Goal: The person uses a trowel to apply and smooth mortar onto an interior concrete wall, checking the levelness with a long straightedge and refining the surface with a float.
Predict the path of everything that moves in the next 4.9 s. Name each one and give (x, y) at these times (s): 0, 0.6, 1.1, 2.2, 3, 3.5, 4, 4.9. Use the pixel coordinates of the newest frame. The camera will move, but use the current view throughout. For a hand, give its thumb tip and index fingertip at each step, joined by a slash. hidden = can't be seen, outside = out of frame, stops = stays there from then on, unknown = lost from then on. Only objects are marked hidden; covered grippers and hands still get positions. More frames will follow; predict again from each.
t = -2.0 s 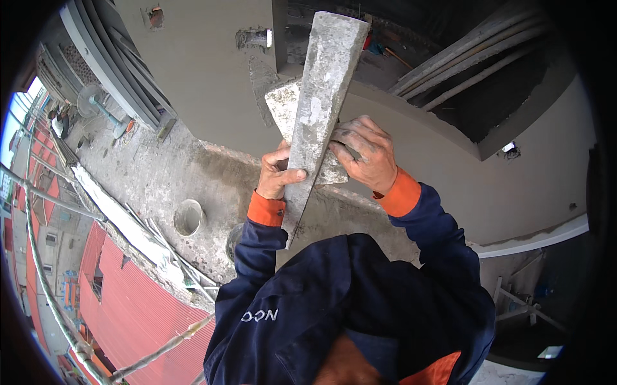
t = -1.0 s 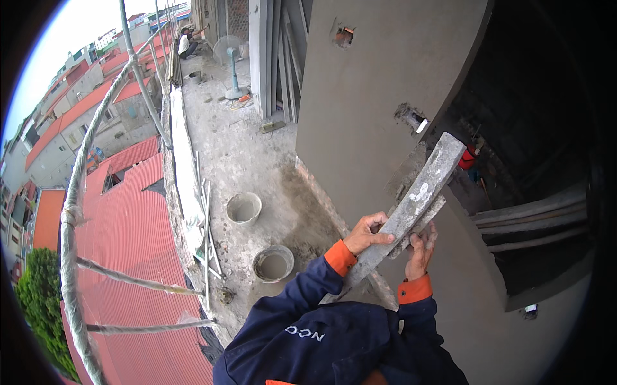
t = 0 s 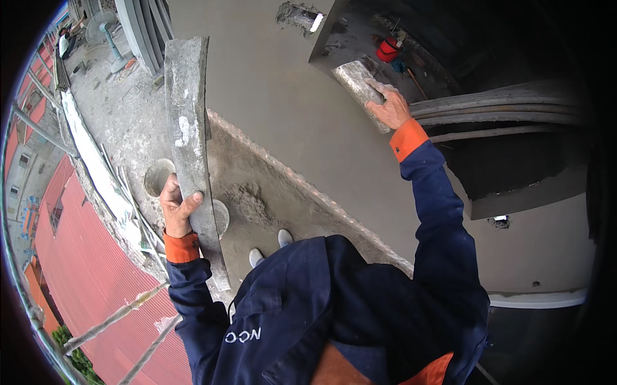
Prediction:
short metal straightedge: (191, 159) (182, 206) (188, 205) (209, 201) (209, 211) stops
rectangular plastering float: (365, 93) (334, 73) (391, 64) (348, 67) (331, 37) (363, 32) (341, 75) (389, 78)
left hand: (199, 194)/(189, 181) (199, 234)/(192, 229) (201, 227)/(194, 231) (212, 217)/(208, 214) (214, 227)/(210, 229) (210, 226)/(207, 223) stops
right hand: (370, 105)/(368, 81) (339, 80)/(336, 64) (393, 70)/(395, 55) (338, 89)/(366, 66) (318, 52)/(347, 33) (354, 41)/(375, 29) (347, 89)/(344, 68) (392, 91)/(395, 72)

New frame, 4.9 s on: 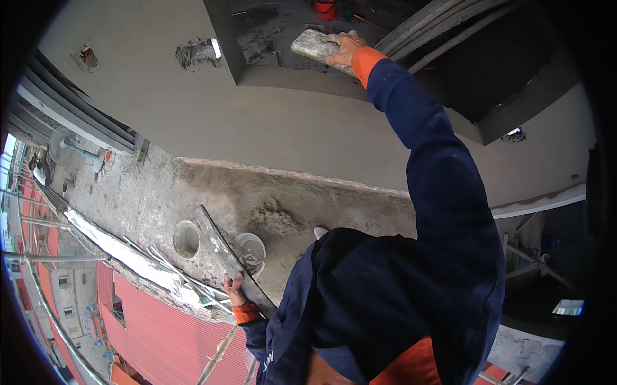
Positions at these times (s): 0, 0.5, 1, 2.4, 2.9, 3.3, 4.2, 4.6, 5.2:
short metal straightedge: (229, 262) (244, 262) (260, 258) (281, 219) (259, 205) (268, 199) (268, 199) (265, 207) (271, 234)
rectangular plastering float: (323, 50) (404, 97) (415, 65) (472, 136) (451, 117) (477, 135) (476, 138) (476, 157) (442, 146)
left hand: (240, 274)/(237, 271) (250, 277)/(249, 274) (270, 272)/(266, 265) (281, 241)/(279, 239) (257, 233)/(256, 229) (264, 227)/(264, 223) (265, 234)/(264, 228) (265, 235)/(264, 234) (276, 255)/(274, 253)
right hand: (333, 62)/(326, 40) (413, 114)/(406, 86) (425, 79)/(423, 56) (468, 143)/(477, 138) (439, 126)/(449, 128) (467, 138)/(475, 143) (465, 158)/(489, 149) (473, 155)/(485, 169) (437, 143)/(454, 154)

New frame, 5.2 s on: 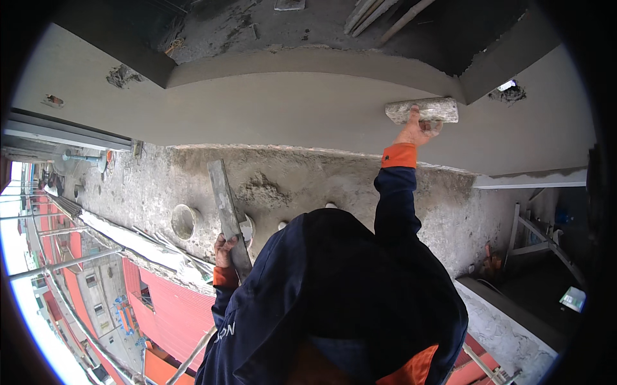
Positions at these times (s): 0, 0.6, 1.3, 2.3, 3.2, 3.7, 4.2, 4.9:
short metal straightedge: (228, 219) (192, 248) (182, 266) (171, 278) (151, 269) (137, 280) (109, 242) (72, 179)
rectangular plastering float: (421, 111) (248, 54) (227, 67) (227, 67) (227, 67) (227, 67) (227, 67) hidden
wooden-handled pointed trowel: hidden hidden hidden (190, 251) (209, 200) (159, 197) (148, 190) (113, 168)
left hand: (233, 240)/(233, 237) (200, 262)/(198, 262) (186, 273)/(184, 263) (183, 266)/(177, 266) (164, 258)/(160, 257) (148, 268)/(141, 265) (101, 235)/(105, 233) (82, 176)/(82, 179)
right hand: (412, 107)/(438, 121) (266, 73)/(251, 42) (202, 203)/(211, 201) (211, 261)/(217, 250) (198, 213)/(204, 203) (178, 210)/(172, 194) (154, 193)/(153, 186) (116, 170)/(119, 164)

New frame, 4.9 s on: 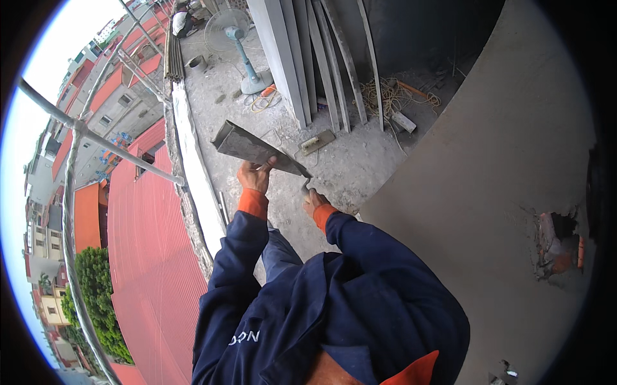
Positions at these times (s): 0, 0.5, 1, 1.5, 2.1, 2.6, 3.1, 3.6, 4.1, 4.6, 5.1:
short metal straightedge: (255, 151) (290, 85) (314, 73) (311, 73) (330, 65) stops
wooden-handled pointed trowel: (306, 183) (348, 148) (356, 173) (369, 170) (363, 151) (423, 111) (436, 106) (431, 144) (406, 135) (399, 121) (439, 134)
medium metal straightedge: (321, 67) (321, 67) (321, 67) (321, 67) (309, 35) (348, 24) (385, 32) (374, 19) (358, 2) outside outside
left hand: (272, 160)/(263, 156) (301, 98)/(296, 97) (319, 84)/(311, 86) (323, 79)/(317, 80) (337, 54)/(325, 47) (365, 4)/(360, 4) (390, 3)/(388, 6) outside outside outside outside
right hand: (309, 194)/(318, 190) (332, 165)/(340, 167) (342, 183)/(346, 188) (353, 176)/(357, 182) (351, 157)/(355, 162) (393, 92)/(391, 96) (412, 107)/(415, 111) (399, 123)/(397, 126) (387, 115)/(386, 120) (385, 110)/(383, 117) (418, 122)/(420, 129)

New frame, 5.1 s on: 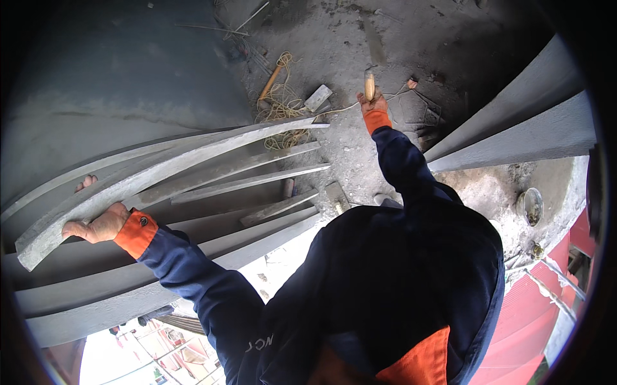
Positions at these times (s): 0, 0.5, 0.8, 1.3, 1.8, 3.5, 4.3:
wooden-handled pointed trowel: (370, 73) (370, 68) (349, 79) (331, 85) (379, 76) (387, 85) (389, 142)
medium metal straightedge: (164, 166) (170, 164) (163, 160) (169, 143) (163, 146) (173, 140) (198, 172)
left hand: (69, 241)/(73, 196) (71, 253)/(72, 210) (62, 249)/(59, 208) (49, 266)/(45, 214) (24, 266)/(30, 221) (34, 194)/(36, 190) (124, 166)/(132, 193)
right hand: (355, 98)/(362, 97) (356, 94)/(363, 95) (355, 115)/(361, 109) (343, 107)/(348, 105) (357, 100)/(363, 100) (364, 108)/(371, 108) (399, 170)/(403, 168)

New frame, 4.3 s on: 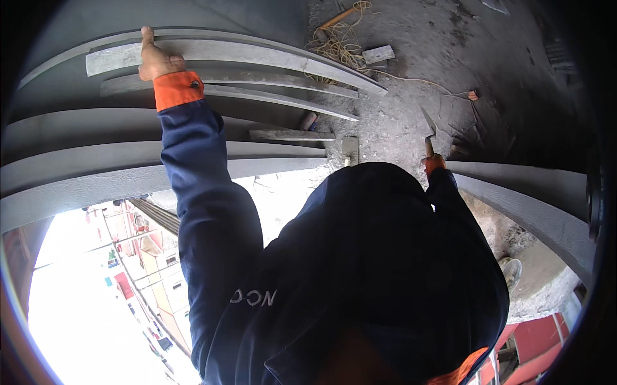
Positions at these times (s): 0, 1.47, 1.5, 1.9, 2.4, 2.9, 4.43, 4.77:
wooden-handled pointed trowel: (429, 131) (391, 85) (385, 80) (338, 37) (364, 68) (391, 89) hidden outside
medium metal straightedge: (236, 54) (238, 94) stops
long metal straightedge: (183, 34) (167, 15) (164, 15) (148, 15) (137, 26) (140, 21) outside outside
left hand: (153, 26)/(150, 59) (132, 17)/(141, 14) (126, 17)/(141, 10) (121, 5)/outside (134, 19)/(148, 12) (117, 25)/outside unknown
right hand: (424, 161)/(428, 162) (392, 125)/(398, 123) (388, 119)/(393, 117) (350, 69)/(355, 63) (370, 96)/(378, 95) (391, 116)/(397, 118) unknown

